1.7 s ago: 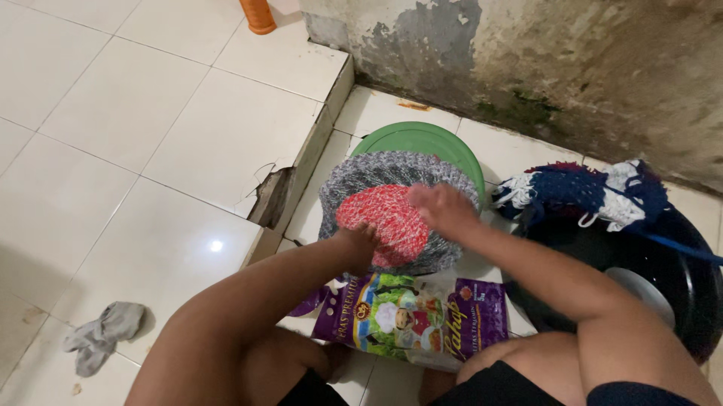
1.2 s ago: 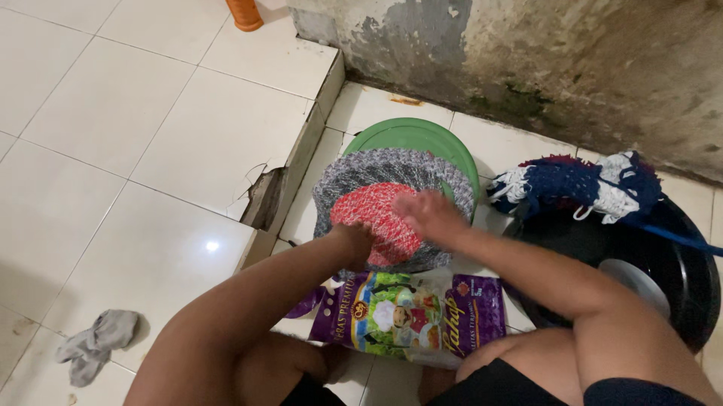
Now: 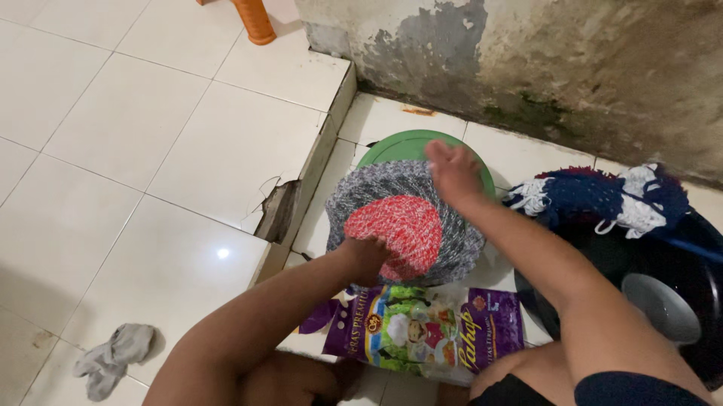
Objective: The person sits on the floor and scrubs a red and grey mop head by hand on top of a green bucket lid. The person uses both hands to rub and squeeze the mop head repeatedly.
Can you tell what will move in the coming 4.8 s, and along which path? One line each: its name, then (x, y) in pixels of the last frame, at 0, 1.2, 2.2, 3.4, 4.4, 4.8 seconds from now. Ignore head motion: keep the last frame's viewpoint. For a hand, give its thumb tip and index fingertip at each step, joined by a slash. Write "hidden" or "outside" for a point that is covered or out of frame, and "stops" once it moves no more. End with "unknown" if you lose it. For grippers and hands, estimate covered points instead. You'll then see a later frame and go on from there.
pink scrub brush: (442, 156) (406, 256) (405, 247) (421, 198) (442, 195) (407, 245)
right hand: (433, 166)/(426, 150) (411, 267)/(393, 251) (412, 253)/(395, 241) (419, 208)/(409, 199) (443, 211)/(431, 203) (408, 261)/(393, 246)

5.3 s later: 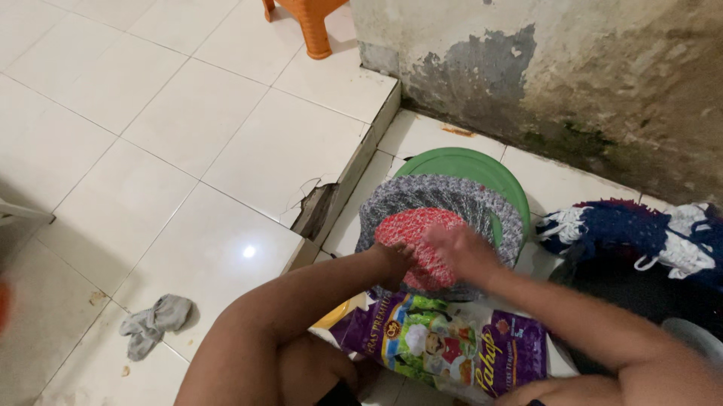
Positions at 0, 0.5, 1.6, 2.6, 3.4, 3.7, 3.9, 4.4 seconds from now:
pink scrub brush: (444, 239) (446, 239) (470, 211) (471, 210) (444, 235) (484, 203) (443, 226) (451, 210)
right hand: (442, 249)/(434, 240) (445, 251)/(433, 239) (465, 225)/(460, 209) (466, 221)/(475, 217) (436, 246)/(444, 239) (475, 221)/(467, 202) (433, 230)/(430, 224) (446, 221)/(442, 218)

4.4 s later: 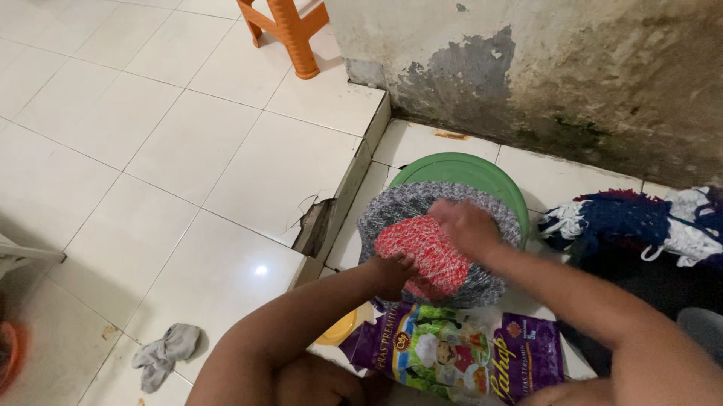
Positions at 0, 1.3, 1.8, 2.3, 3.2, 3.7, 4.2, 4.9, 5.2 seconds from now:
pink scrub brush: (446, 212) (433, 202) (454, 222) (455, 235) (447, 250) (459, 216) (483, 190) (450, 244) (488, 200)
right hand: (442, 224)/(439, 221) (429, 209)/(421, 196) (450, 234)/(448, 228) (454, 247)/(450, 234) (443, 262)/(431, 246) (456, 223)/(456, 219) (474, 200)/(486, 187) (448, 259)/(436, 243) (483, 215)/(479, 209)

